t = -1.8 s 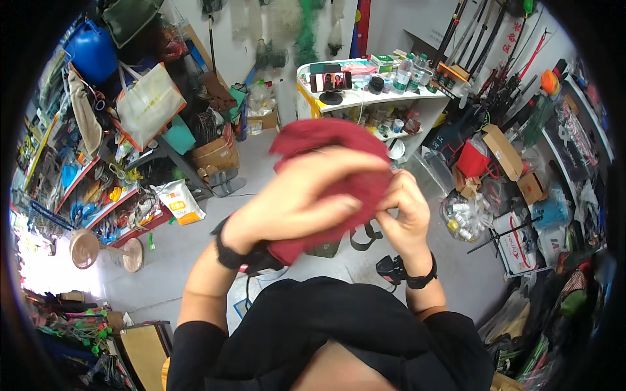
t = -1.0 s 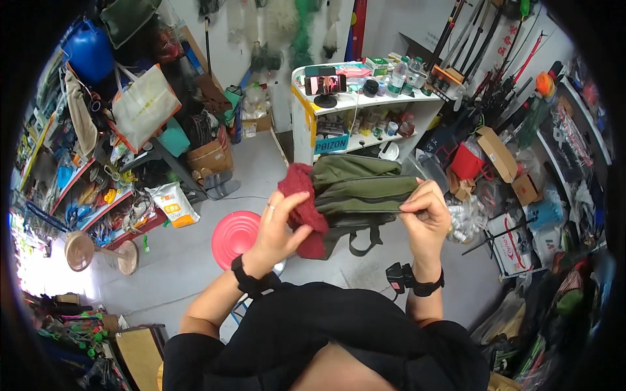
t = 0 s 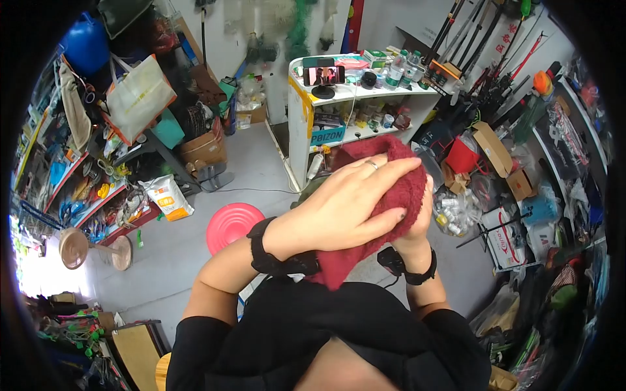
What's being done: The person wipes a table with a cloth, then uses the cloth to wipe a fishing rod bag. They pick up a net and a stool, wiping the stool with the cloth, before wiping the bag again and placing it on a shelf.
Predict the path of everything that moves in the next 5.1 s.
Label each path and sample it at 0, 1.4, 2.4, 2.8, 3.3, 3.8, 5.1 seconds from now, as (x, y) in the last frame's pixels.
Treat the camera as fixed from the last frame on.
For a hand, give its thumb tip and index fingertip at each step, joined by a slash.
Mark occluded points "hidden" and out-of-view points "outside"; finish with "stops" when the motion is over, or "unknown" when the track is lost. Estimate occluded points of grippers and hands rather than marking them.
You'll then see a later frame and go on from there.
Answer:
dark red cloth: (377, 205) (352, 185) (326, 199) (334, 205) (356, 198) (333, 230) (353, 184)
olive green fishing rod bag: hidden (389, 203) (370, 183) (374, 188) (396, 195) (387, 204) (352, 165)
left hand: (393, 216)/(412, 162) (359, 206)/(377, 188) (335, 215)/(329, 196) (338, 212)/(338, 188) (370, 181)/(373, 159) (339, 219)/(341, 203) (361, 198)/(367, 183)
right hand: (375, 201)/(384, 183) (393, 198)/(400, 187) (391, 189)/(403, 183) (402, 184)/(416, 183) (396, 204)/(409, 201) (408, 187)/(424, 183) (364, 194)/(365, 189)

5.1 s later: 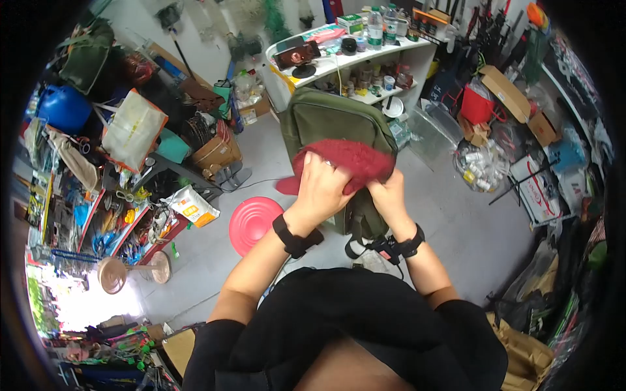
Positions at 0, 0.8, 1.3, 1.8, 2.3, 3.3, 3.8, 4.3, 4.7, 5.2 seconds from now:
dark red cloth: (342, 163) (330, 195) (306, 217) (321, 225) (362, 220) (284, 267) (365, 206) (275, 146) (284, 126) (305, 153)
olive green fishing rod bag: (340, 142) (339, 139) (345, 157) (361, 148) (381, 172) (434, 215) (409, 184) (329, 109) (357, 101) (493, 139)
left hand: (355, 176)/(357, 160) (346, 211)/(352, 194) (305, 202)/(305, 185) (340, 184)/(328, 178) (376, 238)/(381, 224) (289, 249)/(285, 244) (390, 232)/(385, 200) (280, 86)/(294, 84) (281, 51)/(301, 55) (300, 114)/(307, 113)
right hand: (360, 171)/(362, 165) (357, 145)/(355, 141) (371, 163)/(373, 149) (396, 155)/(421, 127) (428, 175)/(427, 166) (517, 208)/(509, 200) (392, 211)/(409, 193) (391, 197)/(419, 183) (402, 156)/(406, 150) (538, 158)/(535, 161)

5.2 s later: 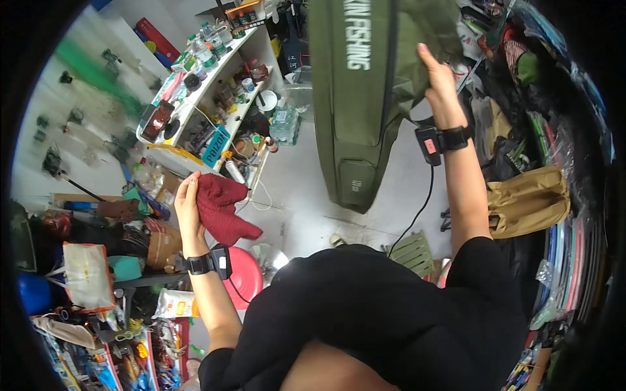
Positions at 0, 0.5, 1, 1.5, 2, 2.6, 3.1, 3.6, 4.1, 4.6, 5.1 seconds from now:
dark red cloth: (222, 207) (229, 224) (247, 214) (281, 167) (337, 107) (338, 66) (362, 53) (359, 39) (377, 24) (382, 28) (384, 22)
olive green fishing rod bag: (367, 64) (411, 90) (464, 104) (480, 73) (413, 57) (407, 26) (413, 17) (407, 10) (419, 6) (427, 14) (428, 14)
left hand: (192, 179)/(198, 173) (209, 196)/(215, 193) (232, 186)/(235, 183) (281, 139)/(282, 141) (316, 85)/(334, 92) (322, 48)/(337, 54) (344, 37)/(356, 43) (347, 27)/(356, 31) (365, 13)/(378, 18) (373, 17)/(380, 22) (372, 9)/(375, 13)
right hand: (418, 48)/(418, 52) (497, 71)/(485, 69) (511, 108)/(505, 108) (527, 100)/(517, 97) (490, 87)/(478, 82) (459, 42)/(449, 41) (454, 28)/(445, 27) (445, 20)/(437, 18) (454, 18)/(447, 16) (457, 28)/(449, 25) (471, 36)/(462, 35)

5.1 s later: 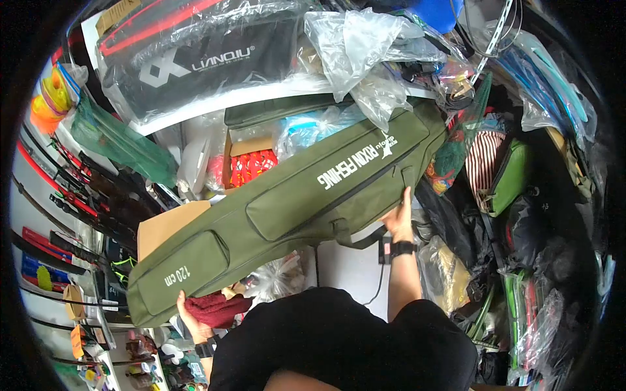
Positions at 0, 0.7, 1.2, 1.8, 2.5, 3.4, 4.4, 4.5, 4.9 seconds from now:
dark red cloth: (216, 309) (175, 372) (194, 368) (210, 246) (232, 211) (230, 210) (248, 168) (236, 167) (252, 163)
olive green fishing rod bag: (298, 200) (252, 255) (242, 242) (267, 164) (277, 141) (297, 137) (300, 117) (283, 122) (247, 123)
left hand: (181, 292)/(191, 283) (141, 370)/(147, 357) (160, 363)/(169, 350) (186, 222)/(204, 218) (206, 183)/(223, 178) (214, 188)/(226, 187) (233, 143)/(241, 147) (227, 138)/(235, 142) (241, 135)/(240, 130)
right hand: (404, 187)/(384, 184) (341, 227)/(334, 218) (323, 188)/(317, 182) (410, 126)/(406, 123) (330, 127)/(326, 125) (357, 122)/(354, 122) (349, 108)/(356, 100) (348, 117)/(354, 107) (351, 91)/(345, 90)

